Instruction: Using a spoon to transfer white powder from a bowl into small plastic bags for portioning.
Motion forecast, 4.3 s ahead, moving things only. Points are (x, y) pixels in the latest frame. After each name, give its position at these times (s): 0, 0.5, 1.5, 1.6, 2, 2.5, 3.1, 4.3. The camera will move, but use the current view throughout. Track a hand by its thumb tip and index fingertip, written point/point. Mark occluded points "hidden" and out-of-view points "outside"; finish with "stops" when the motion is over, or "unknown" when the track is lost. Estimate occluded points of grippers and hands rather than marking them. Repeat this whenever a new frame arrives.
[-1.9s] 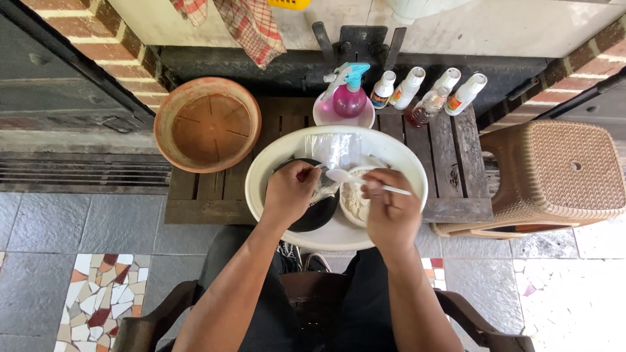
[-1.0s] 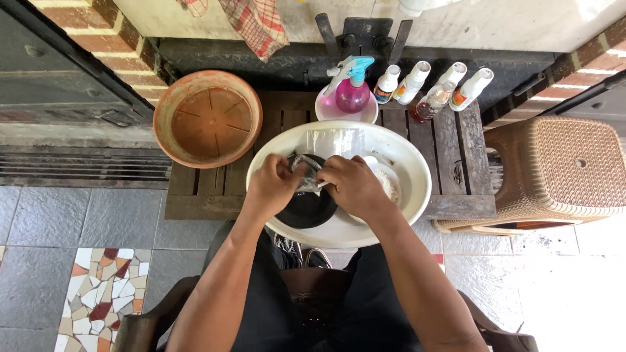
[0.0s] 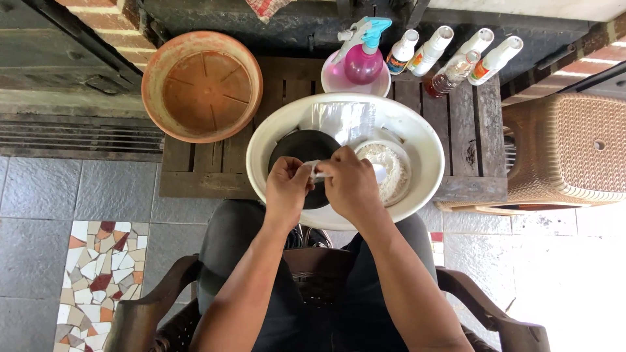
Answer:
white plastic spoon: (350, 174) (359, 169) (359, 170) (362, 167) (363, 168) (423, 160) (415, 157) (412, 158)
small clear plastic bag: (312, 172) (316, 166) (317, 172) (319, 177) (318, 170) (321, 167) (321, 165) (317, 160)
left hand: (309, 168)/(307, 168) (307, 175)/(308, 172) (319, 175)/(321, 167) (314, 177)/(325, 168) (311, 167)/(314, 165) (310, 167)/(317, 159) stops
right hand: (331, 173)/(320, 170) (334, 174)/(328, 169) (333, 173)/(326, 175) (331, 169)/(326, 174) (325, 179)/(316, 169) (434, 154)/(428, 159) (409, 152)/(423, 154) (406, 154)/(420, 157)

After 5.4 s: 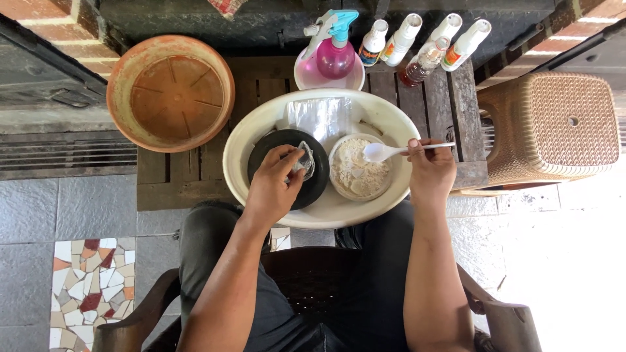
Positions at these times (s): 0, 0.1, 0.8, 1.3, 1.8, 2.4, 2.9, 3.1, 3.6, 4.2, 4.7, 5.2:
white plastic spoon: (407, 150) (404, 149) (347, 155) (338, 167) (379, 145) (372, 143) (382, 142) (386, 143) (386, 149) stops
small clear plastic bag: (304, 161) (304, 161) (304, 163) (300, 162) (291, 157) (289, 155) (287, 154) (285, 152) (298, 157) stops
left hand: (302, 170)/(303, 152) (303, 170)/(303, 152) (306, 173)/(305, 153) (297, 171)/(294, 150) (287, 163)/(290, 155) (283, 161)/(285, 152) (283, 160)/(285, 151) (282, 160)/(282, 150) (291, 165)/(294, 154) stops
right hand: (412, 139)/(415, 146) (409, 139)/(411, 146) (340, 150)/(354, 152) (330, 162)/(336, 164) (374, 144)/(375, 143) (367, 140)/(369, 141) (377, 140)/(380, 140) (383, 140)/(385, 141) (384, 143)/(388, 144) stops

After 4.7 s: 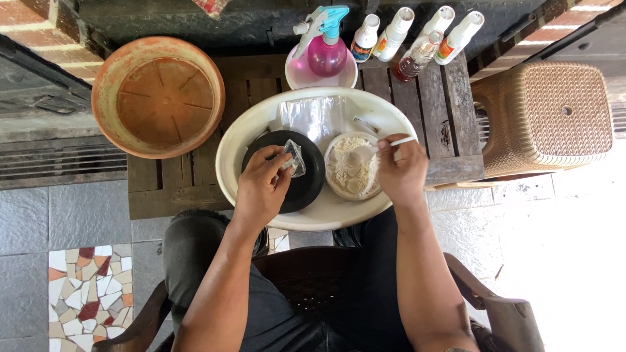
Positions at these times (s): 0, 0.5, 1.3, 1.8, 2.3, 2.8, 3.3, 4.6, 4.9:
white plastic spoon: (382, 147) (382, 147) (387, 145) (387, 145) (389, 144) (394, 145) (392, 145) (356, 157) (349, 156)
left hand: (290, 169)/(291, 155) (290, 169)/(290, 155) (290, 169)/(290, 155) (289, 169)/(290, 155) (290, 170)/(291, 154) (290, 170)/(290, 154) (291, 170)/(288, 151) (304, 176)/(300, 155) (306, 177)/(302, 157)
right hand: (380, 140)/(383, 143) (382, 140)/(387, 144) (386, 138)/(390, 142) (391, 137)/(393, 141) (391, 137)/(393, 141) (397, 136)/(399, 141) (394, 136)/(395, 142) (365, 145)/(363, 152) (355, 145)/(355, 153)

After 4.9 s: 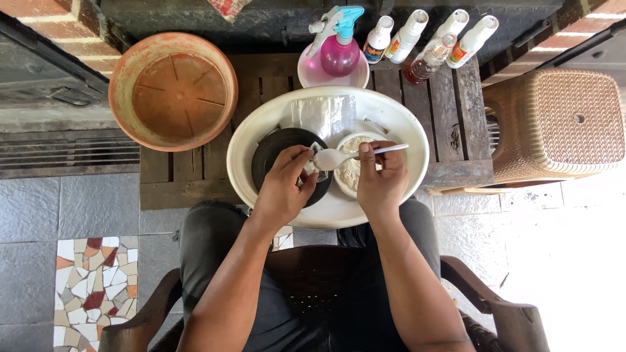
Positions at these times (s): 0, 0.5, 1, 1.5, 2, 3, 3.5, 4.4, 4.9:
white plastic spoon: (361, 154) (329, 178) (404, 147) (405, 144) (397, 147) stops
small clear plastic bag: (314, 161) (312, 160) (298, 155) (300, 153) (297, 152) (288, 148) (298, 163) (289, 160) (299, 154)
left hand: (316, 173)/(314, 154) (308, 172)/(308, 150) (287, 161)/(295, 146) (282, 156)/(291, 142) (282, 160)/(290, 143) (276, 156)/(279, 138) (283, 163)/(295, 151) (272, 153)/(270, 153) (281, 150)/(279, 151)
right hand: (367, 143)/(367, 151) (316, 174)/(320, 175) (410, 144)/(408, 146) (409, 142)/(408, 141) (394, 145)/(398, 143) (394, 157)/(419, 137) (307, 178)/(296, 166) (390, 163)/(389, 159) (395, 161)/(405, 160)

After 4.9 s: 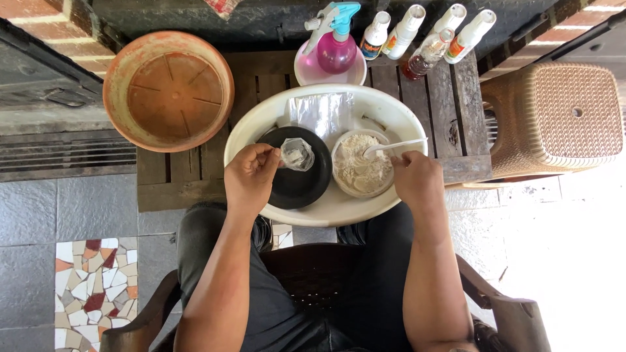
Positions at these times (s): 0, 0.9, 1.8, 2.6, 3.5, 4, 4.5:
left hand: (278, 151)/(276, 152) (281, 152)/(283, 153) (280, 164)/(284, 160) (285, 161)/(283, 162) (283, 166)/(284, 164) (289, 161)/(295, 151) (289, 159)/(295, 147)
right hand: (393, 159)/(403, 158) (390, 162)/(395, 162) (301, 172)/(309, 171) (309, 162)/(304, 159) (306, 170)/(304, 158) (301, 166)/(300, 154) (301, 164)/(306, 161)

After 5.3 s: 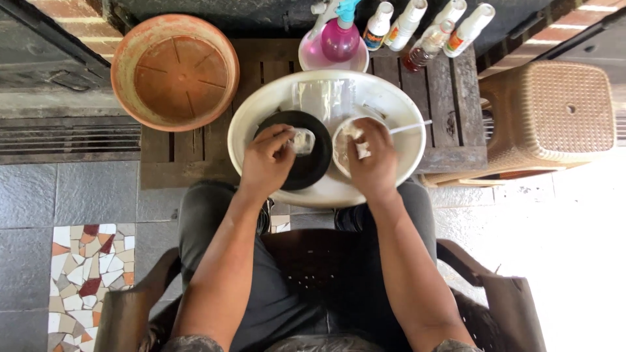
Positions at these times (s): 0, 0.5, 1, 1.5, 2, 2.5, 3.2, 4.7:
white plastic spoon: (395, 130) (400, 132) (388, 126) (394, 123) (391, 125) (396, 122) (402, 122) (409, 121)
right hand: (352, 140)/(354, 126) (406, 122)/(432, 129) (392, 123)/(388, 120) (396, 112)/(400, 113) (395, 114)/(396, 117) (400, 111)/(401, 112) (411, 110)/(409, 111) (423, 107)/(417, 109)

